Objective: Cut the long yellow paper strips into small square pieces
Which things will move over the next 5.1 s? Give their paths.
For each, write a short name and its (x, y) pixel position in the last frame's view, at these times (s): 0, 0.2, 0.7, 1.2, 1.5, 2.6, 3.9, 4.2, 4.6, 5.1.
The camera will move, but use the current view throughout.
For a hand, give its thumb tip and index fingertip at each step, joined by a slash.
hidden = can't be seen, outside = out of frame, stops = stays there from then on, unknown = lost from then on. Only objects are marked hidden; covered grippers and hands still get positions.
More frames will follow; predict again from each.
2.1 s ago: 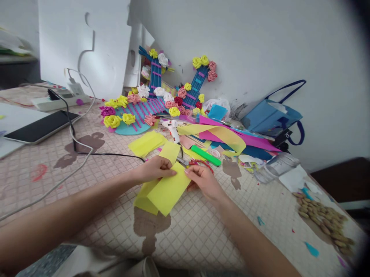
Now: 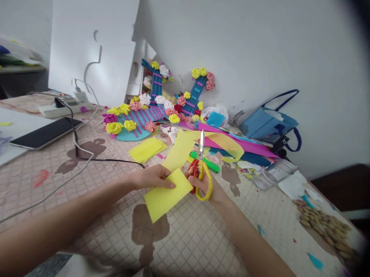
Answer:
yellow paper strip: (168, 195) (168, 195) (167, 184) (153, 158) (153, 158) (153, 158) (153, 162) (154, 163) stops
yellow paper strip: (179, 152) (178, 155) (166, 174) stops
scissors with red and yellow handles: (201, 167) (201, 168) (202, 168) (185, 186) (185, 185) (186, 185) (185, 187) stops
left hand: (176, 187)/(172, 189) (177, 187)/(175, 182) (173, 182)/(174, 177) (160, 153)/(160, 151) (158, 150)/(158, 149) (158, 151)/(159, 148) (156, 157)/(158, 155) (156, 159)/(158, 157) (155, 158)/(157, 156) (156, 162)/(159, 162)
right hand: (188, 178)/(191, 174) (186, 177)/(192, 176) (189, 174)/(192, 172) (202, 176)/(169, 198) (199, 174)/(172, 198) (199, 173)/(176, 199) (195, 175)/(175, 201) (195, 174)/(175, 201) (195, 175)/(182, 203) (193, 176)/(174, 204)

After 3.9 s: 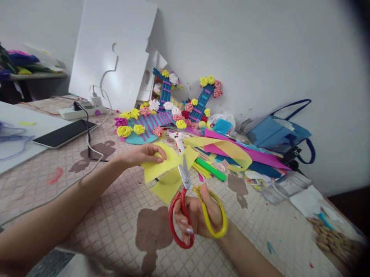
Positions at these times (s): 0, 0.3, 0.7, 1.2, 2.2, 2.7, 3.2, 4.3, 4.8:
yellow paper strip: (161, 167) (162, 168) (161, 168) (162, 170) (164, 175) (163, 176) (160, 154) (156, 154) (156, 154)
yellow paper strip: (173, 178) (173, 178) (173, 178) (173, 178) (173, 178) (173, 178) (173, 178) (177, 175) (185, 166)
scissors with red and yellow handles: (191, 194) (192, 193) (191, 193) (191, 194) (190, 195) (193, 191) (207, 181) (221, 190) (221, 190)
left hand: (163, 162)/(165, 159) (163, 163)/(165, 161) (162, 163)/(164, 161) (163, 167)/(166, 166) (166, 173)/(169, 175) (164, 172)/(167, 173) (163, 151)/(165, 147) (175, 165)/(176, 165) (178, 163)/(178, 162)
right hand: (202, 182)/(181, 208) (201, 182)/(181, 208) (202, 182)/(188, 211) (200, 183)/(180, 211) (200, 183)/(180, 210) (203, 181)/(190, 206) (204, 183)/(211, 181) (188, 184)/(180, 179) (191, 179)/(191, 179)

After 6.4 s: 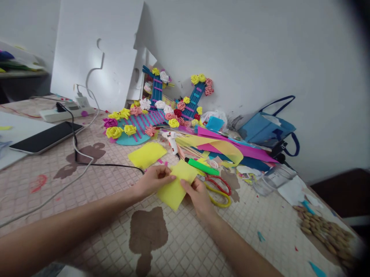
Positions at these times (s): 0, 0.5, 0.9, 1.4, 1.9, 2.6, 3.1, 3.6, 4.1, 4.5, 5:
yellow paper strip: (177, 185) (176, 192) (175, 195) (173, 196) (171, 195) (170, 202) (177, 193) (186, 183) (185, 182) (174, 196) (175, 194)
left hand: (177, 177)/(170, 180) (179, 181)/(174, 179) (179, 181)/(177, 171) (178, 179)/(171, 183) (177, 176)/(169, 183) (178, 182)/(164, 187) (182, 190)/(176, 195) (179, 194)/(177, 191) (176, 196)/(174, 190) (179, 194)/(179, 194) (179, 182)/(179, 174)
right hand: (183, 180)/(180, 177) (183, 181)/(183, 182) (186, 178)/(187, 185) (186, 179)/(185, 186) (185, 179)/(185, 185) (182, 183)/(182, 186) (189, 177)/(190, 181) (199, 170)/(199, 173) (201, 170)/(200, 172) (190, 178)/(190, 182) (190, 177)/(191, 181)

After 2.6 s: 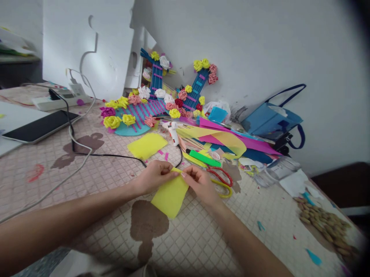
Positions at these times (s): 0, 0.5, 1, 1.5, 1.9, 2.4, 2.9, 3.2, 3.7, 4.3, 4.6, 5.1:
yellow paper strip: (171, 193) (178, 184) (187, 174) (186, 173) (175, 187) (176, 185) (180, 181) (183, 179) (185, 179) (186, 179) (183, 179) (182, 159)
left hand: (179, 173)/(165, 178) (183, 182)/(176, 186) (180, 185)/(178, 182) (176, 187)/(175, 181) (180, 185)/(180, 185) (180, 173)/(180, 166) (177, 187)/(181, 189) (176, 191)/(181, 191) (174, 198)/(180, 197) (174, 187)/(169, 196) (179, 185)/(180, 183) (180, 172)/(177, 175)
right hand: (183, 175)/(183, 177) (191, 168)/(191, 172) (201, 162)/(201, 164) (203, 161)/(202, 164) (191, 169)/(191, 173) (192, 168)/(192, 172) (194, 167)/(195, 170) (197, 165)/(197, 167) (199, 163)/(199, 166) (199, 164)/(199, 166) (198, 164)/(198, 166) (181, 177)/(179, 171)

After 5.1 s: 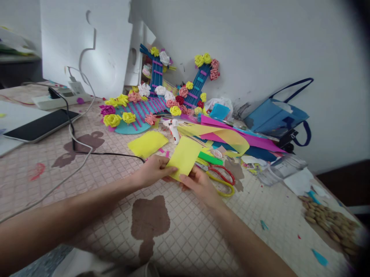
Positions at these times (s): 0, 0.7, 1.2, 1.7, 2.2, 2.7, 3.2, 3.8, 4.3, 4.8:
yellow paper strip: (183, 158) (182, 152) (180, 151) (182, 152) (177, 153) (175, 156) (176, 161) (181, 175) (171, 180) (167, 170)
left hand: (180, 171)/(178, 173) (180, 165)/(177, 169) (180, 172)/(178, 170) (179, 167)/(180, 166) (179, 175)/(179, 168) (177, 169)/(178, 164) (176, 167)/(176, 157) (171, 156)/(171, 141) (180, 170)/(179, 170) (174, 163)/(174, 165)
right hand: (182, 175)/(179, 169) (181, 172)/(183, 172) (182, 170)/(184, 172) (186, 167)/(189, 170) (181, 170)/(182, 171) (189, 172)/(188, 156) (184, 172)/(180, 160) (189, 165)/(185, 166) (190, 164)/(186, 169) (212, 179)/(217, 171)

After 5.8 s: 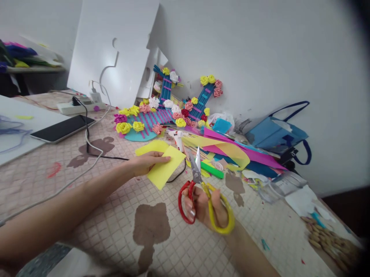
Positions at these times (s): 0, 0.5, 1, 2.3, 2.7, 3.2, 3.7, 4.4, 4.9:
yellow paper strip: (165, 167) (161, 161) (162, 164) (160, 169) (159, 169) (161, 176) (160, 175) (161, 177) (157, 147)
scissors with red and yellow handles: (201, 189) (199, 192) (198, 193) (194, 194) (194, 196) (192, 195) (192, 196) (192, 194) (198, 192)
left hand: (172, 160)/(173, 163) (168, 155)/(169, 158) (169, 158)/(169, 162) (164, 171)/(164, 170) (164, 170)/(164, 169) (167, 179)/(170, 176) (166, 179)/(168, 175) (165, 184)/(167, 179) (161, 149)/(158, 146)
right hand: (218, 191)/(189, 198) (214, 183)/(188, 203) (211, 182)/(187, 204) (207, 189)/(189, 208) (205, 190)/(187, 208) (205, 187)/(183, 208) (203, 188)/(184, 208) (203, 188)/(183, 206) (200, 197)/(201, 189)

